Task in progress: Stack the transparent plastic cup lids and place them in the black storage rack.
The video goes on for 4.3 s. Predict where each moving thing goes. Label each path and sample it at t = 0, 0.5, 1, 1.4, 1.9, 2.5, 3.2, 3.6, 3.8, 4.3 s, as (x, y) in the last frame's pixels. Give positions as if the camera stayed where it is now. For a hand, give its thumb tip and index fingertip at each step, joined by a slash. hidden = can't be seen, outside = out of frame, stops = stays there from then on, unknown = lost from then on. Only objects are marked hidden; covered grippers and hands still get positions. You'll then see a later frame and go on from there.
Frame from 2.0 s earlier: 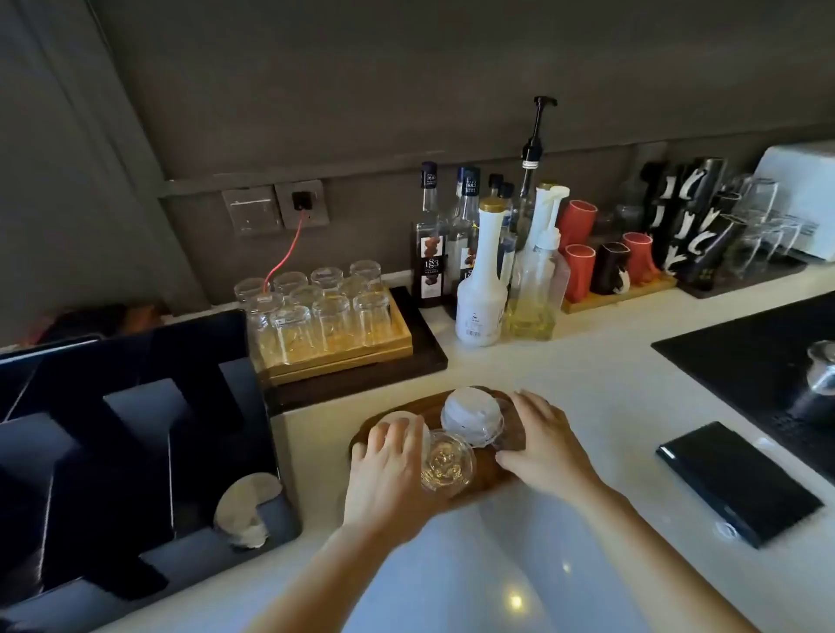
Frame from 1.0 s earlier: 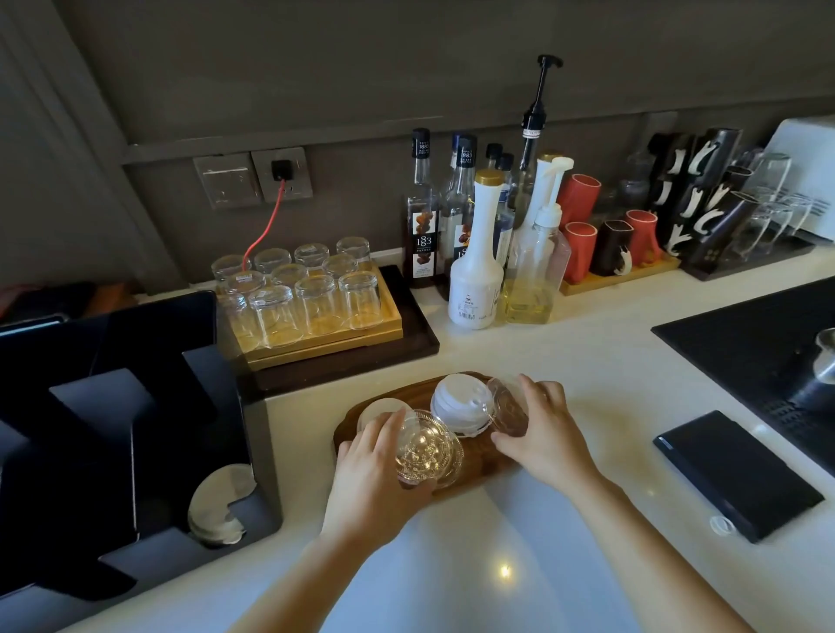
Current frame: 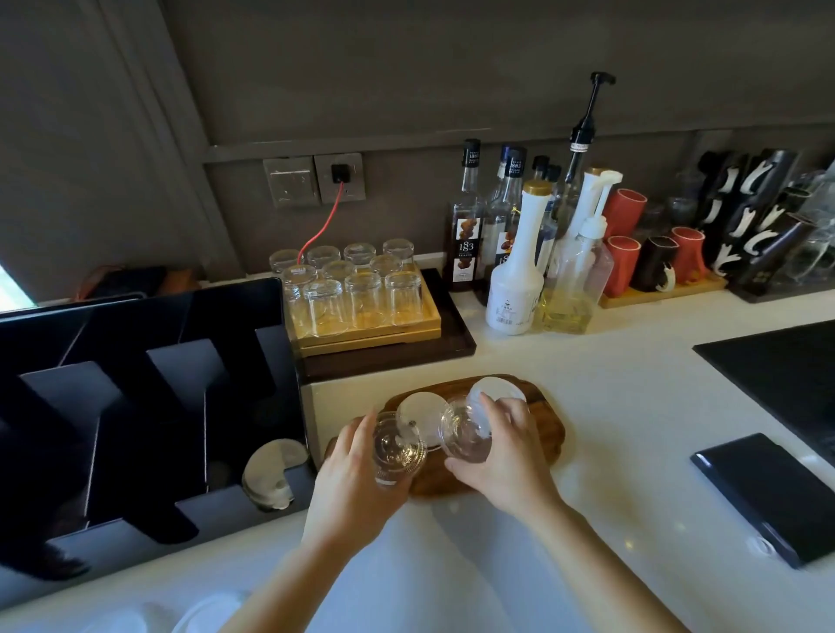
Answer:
transparent plastic cup lid stack: (394, 446) (412, 452) (394, 462) (356, 500) (130, 620) outside outside outside outside outside
transparent plastic cup lid: (466, 431) (437, 445) hidden hidden hidden hidden hidden hidden hidden hidden
left hand: (417, 473)/(374, 403) (421, 504)/(407, 415) (379, 467)/(368, 427) (342, 498)/(341, 467) outside/(123, 587) outside outside outside outside outside
right hand: (445, 465)/(476, 395) (419, 495)/(436, 402) (417, 452)/(437, 406) (376, 483)/(372, 473) outside outside outside outside outside outside

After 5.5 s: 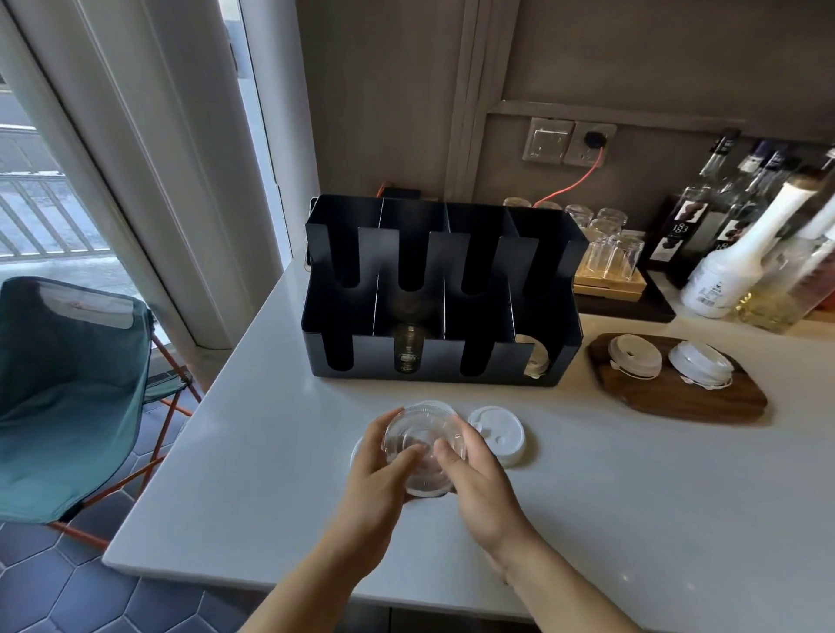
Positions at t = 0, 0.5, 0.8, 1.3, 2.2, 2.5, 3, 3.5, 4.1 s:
transparent plastic cup lid stack: (424, 448) (414, 454) (403, 447) (403, 429) (415, 291) (404, 296) (403, 317) (401, 318) (407, 335)
left hand: (420, 450)/(415, 415) (408, 460)/(406, 415) (406, 444)/(411, 407) (386, 393)/(394, 383) (320, 404)/(297, 379) stops
right hand: (434, 443)/(440, 412) (400, 505)/(403, 412) (391, 488)/(396, 413) (396, 468)/(402, 404) (405, 323)/(416, 272) (397, 323)/(401, 259) (402, 344)/(394, 284) (397, 347)/(390, 285) (416, 321)/(407, 287)

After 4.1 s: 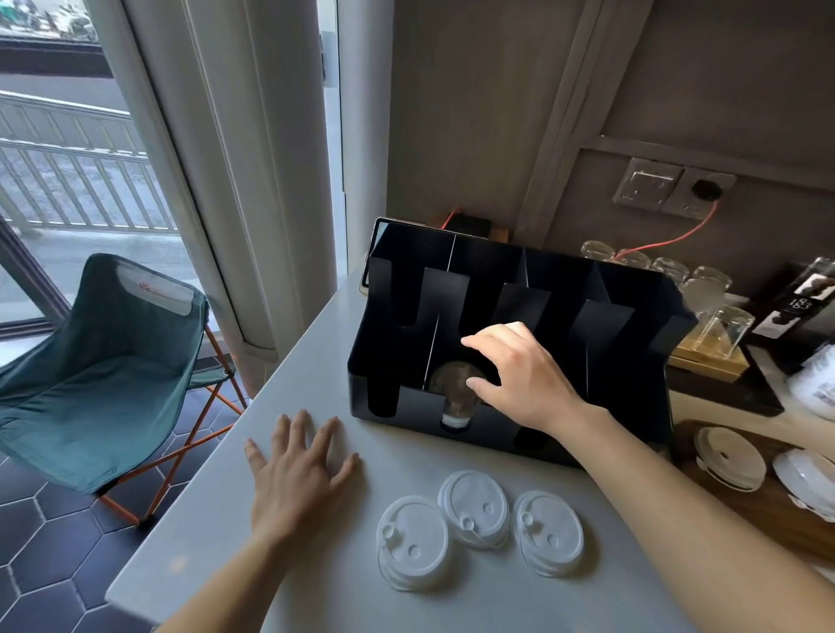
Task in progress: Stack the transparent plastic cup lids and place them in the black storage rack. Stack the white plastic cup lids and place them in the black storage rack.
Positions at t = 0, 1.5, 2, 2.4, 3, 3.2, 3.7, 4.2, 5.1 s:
white plastic cup lid stack: (548, 531) (503, 502) (475, 510) (475, 505) (484, 519) (478, 519) (479, 520) (483, 545) (534, 558)
white plastic cup lid: (414, 540) (383, 503) (377, 501) (410, 510) (437, 504) hidden hidden hidden hidden
left hand: (353, 452)/(333, 417) (414, 561)/(384, 468) (409, 552)/(379, 469) (444, 579)/(427, 476) (443, 563)/(464, 483) (446, 522)/(456, 474) (442, 514)/(446, 467) (480, 525)/(459, 490) (530, 543)/(528, 529)
right hand: (472, 381)/(468, 340) (482, 522)/(501, 449) (460, 552)/(469, 467) (462, 550)/(465, 453) (467, 560)/(480, 451) (448, 554)/(476, 450) (471, 569)/(493, 463) (474, 600)/(472, 467) (548, 544)/(546, 493)

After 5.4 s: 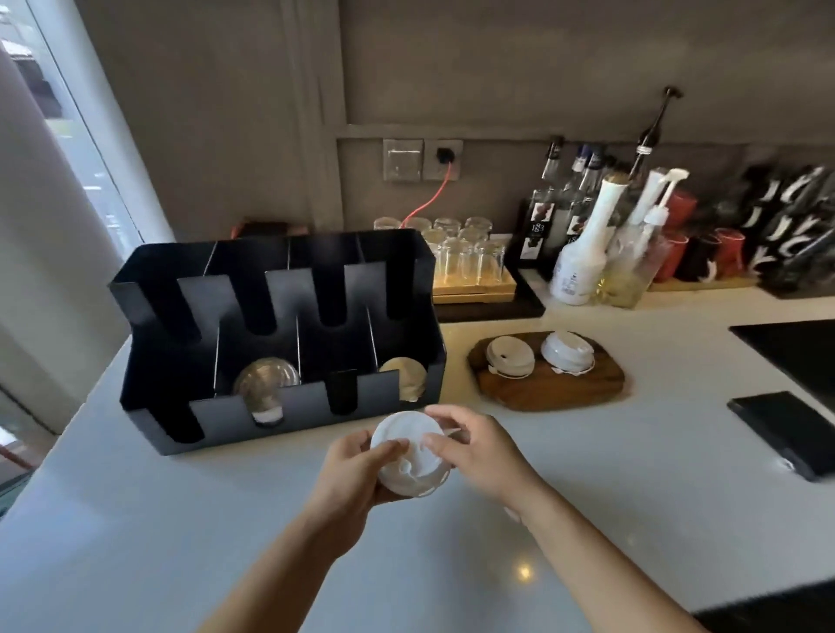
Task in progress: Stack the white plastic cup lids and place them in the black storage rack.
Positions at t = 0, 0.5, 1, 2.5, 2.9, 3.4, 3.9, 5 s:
white plastic cup lid stack: (411, 453) (453, 410) (475, 401) (483, 412) (475, 416) (477, 414) (490, 408) (494, 386)
white plastic cup lid: (510, 356) (508, 355) (538, 328) (576, 329) (559, 352) (557, 357) (513, 373) hidden
white plastic cup lid: (568, 351) (568, 351) (568, 351) (568, 351) (564, 369) (558, 371) (512, 389) hidden
left hand: (403, 446)/(407, 442) (450, 410)/(449, 402) (474, 400)/(468, 393) (483, 409)/(475, 403) (477, 414)/(469, 409) (478, 411)/(470, 406) (497, 395)/(487, 395) (488, 378)/(486, 375)
right hand: (426, 432)/(422, 405) (502, 362)/(503, 321) (532, 338)/(533, 299) (579, 343)/(562, 304) (565, 370)/(541, 328) (563, 376)/(545, 332) (523, 403)/(489, 338) (510, 389)/(494, 330)

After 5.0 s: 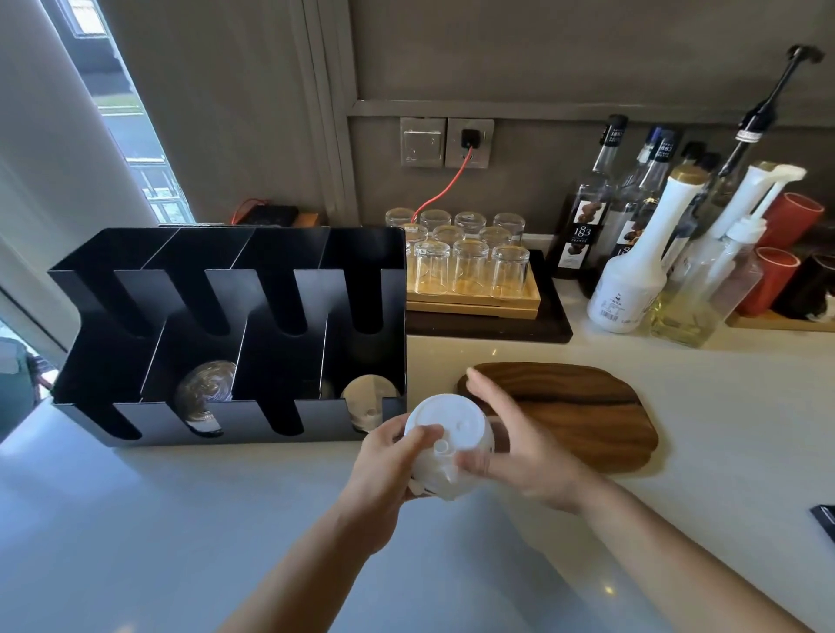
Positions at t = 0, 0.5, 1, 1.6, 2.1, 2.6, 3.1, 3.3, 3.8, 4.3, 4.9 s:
white plastic cup lid stack: (446, 444) (443, 442) (437, 442) (424, 436) (418, 436) (406, 423) (364, 348) (355, 349) (354, 354) (353, 359) (355, 363)
left hand: (441, 431)/(450, 421) (441, 431)/(446, 418) (437, 434)/(440, 408) (425, 426)/(425, 397) (434, 427)/(425, 402) (340, 385)/(405, 399) (270, 494)/(279, 483) (222, 510)/(226, 493) (233, 512)/(226, 482) stops
right hand: (447, 461)/(465, 368) (453, 432)/(444, 414) (453, 437)/(446, 402) (437, 427)/(439, 384) (413, 499)/(383, 380) (405, 475)/(379, 367) (372, 397)/(334, 297) (364, 394)/(321, 305) (359, 396)/(326, 312) (355, 402)/(320, 324) (354, 405)/(336, 319)

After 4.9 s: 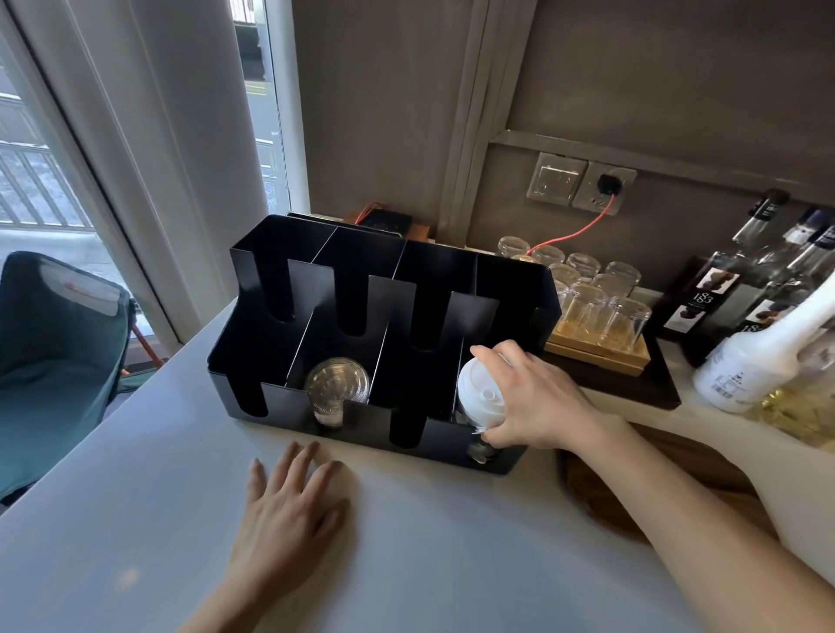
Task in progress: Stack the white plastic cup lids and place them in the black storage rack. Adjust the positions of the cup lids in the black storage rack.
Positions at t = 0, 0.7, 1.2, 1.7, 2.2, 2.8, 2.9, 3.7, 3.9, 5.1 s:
left hand: (335, 510)/(328, 478) (340, 502)/(330, 480) (337, 495)/(328, 484) (273, 480)/(278, 467) (222, 469)/(225, 458) (233, 428)/(235, 413) (258, 405)/(256, 380) (223, 435)/(215, 415) (222, 435)/(218, 424) (219, 438)/(218, 424)
right hand: (483, 436)/(474, 345) (477, 437)/(475, 339) (482, 416)/(477, 353) (421, 389)/(413, 356) (320, 377)/(322, 365) (306, 412)/(336, 385) (309, 412)/(338, 386) (322, 411)/(343, 393) (331, 416)/(348, 403) (310, 409)/(326, 384)

